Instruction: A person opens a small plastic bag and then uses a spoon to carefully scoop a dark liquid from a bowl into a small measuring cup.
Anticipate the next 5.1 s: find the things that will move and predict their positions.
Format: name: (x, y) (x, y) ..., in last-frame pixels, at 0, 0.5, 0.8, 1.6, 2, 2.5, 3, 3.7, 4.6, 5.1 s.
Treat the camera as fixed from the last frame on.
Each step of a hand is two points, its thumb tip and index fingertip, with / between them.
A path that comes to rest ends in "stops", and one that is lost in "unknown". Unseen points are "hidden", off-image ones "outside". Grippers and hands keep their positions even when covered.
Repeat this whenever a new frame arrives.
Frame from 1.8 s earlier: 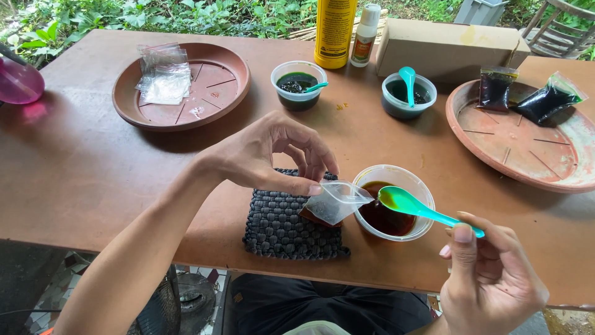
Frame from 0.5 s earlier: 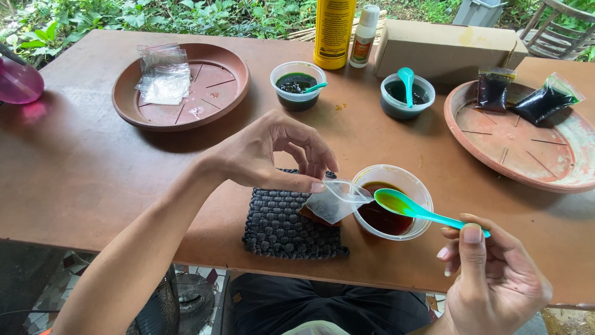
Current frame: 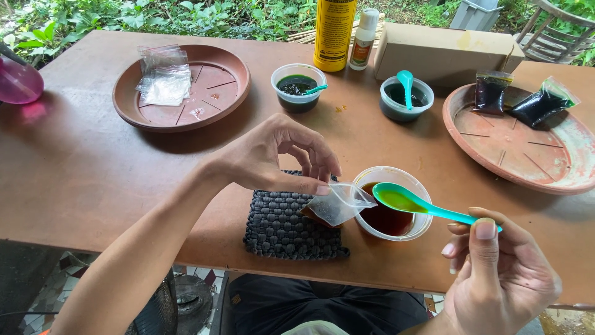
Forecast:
small clear zip bag with brown liquid: (335, 205) (329, 206) (329, 207) (335, 207) (340, 208) (326, 189) (331, 197) (336, 206) stops
teal plastic soup spoon: (426, 207) (399, 200) (382, 196) (440, 200) (431, 206) (426, 208) (426, 207) (420, 213) stops
left hand: (328, 192)/(336, 180) (324, 191)/(334, 176) (323, 191)/(335, 176) (327, 196)/(339, 184) (329, 197)/(337, 188) (320, 178)/(317, 171) (331, 190)/(331, 179) (328, 200)/(334, 190) (328, 208)/(352, 182) (326, 208)/(350, 183)
right hand: (487, 218)/(478, 211) (448, 203)/(450, 193) (418, 204)/(421, 199) (493, 218)/(490, 212) (479, 222)/(476, 215) (474, 223)/(469, 219) (471, 221)/(468, 219) (463, 221)/(462, 219) stops

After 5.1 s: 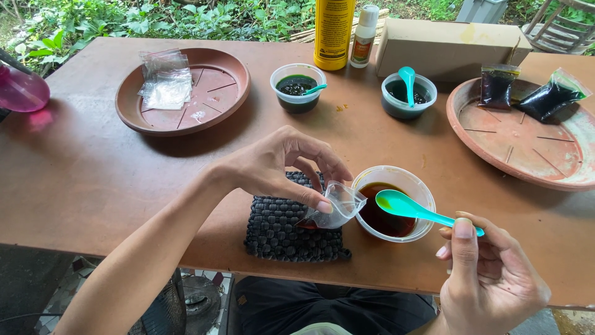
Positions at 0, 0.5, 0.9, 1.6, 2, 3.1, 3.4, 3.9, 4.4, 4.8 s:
small clear zip bag with brown liquid: (334, 207) (333, 206) (333, 206) (332, 207) (328, 208) (322, 207) (325, 205) (332, 200) (337, 198) (343, 191)
teal plastic soup spoon: (421, 213) (419, 215) (413, 216) (426, 214) (428, 207) (362, 190) (385, 160) (409, 155) (400, 160) (396, 165)
left hand: (325, 209)/(350, 183) (328, 207)/(352, 178) (328, 208)/(355, 171) (325, 210)/(354, 170) (323, 211)/(351, 170) (315, 211)/(347, 176) (318, 207)/(349, 173) (322, 202)/(350, 169) (332, 195)/(353, 162) (344, 185)/(356, 158)
right hand: (464, 217)/(463, 218) (459, 217)/(459, 217) (454, 215)/(452, 216) (481, 219)/(474, 219) (489, 214)/(481, 210) (386, 194)/(383, 190) (429, 138)/(421, 139) (434, 106)/(423, 126) (414, 109)/(406, 130) (422, 116)/(409, 135)

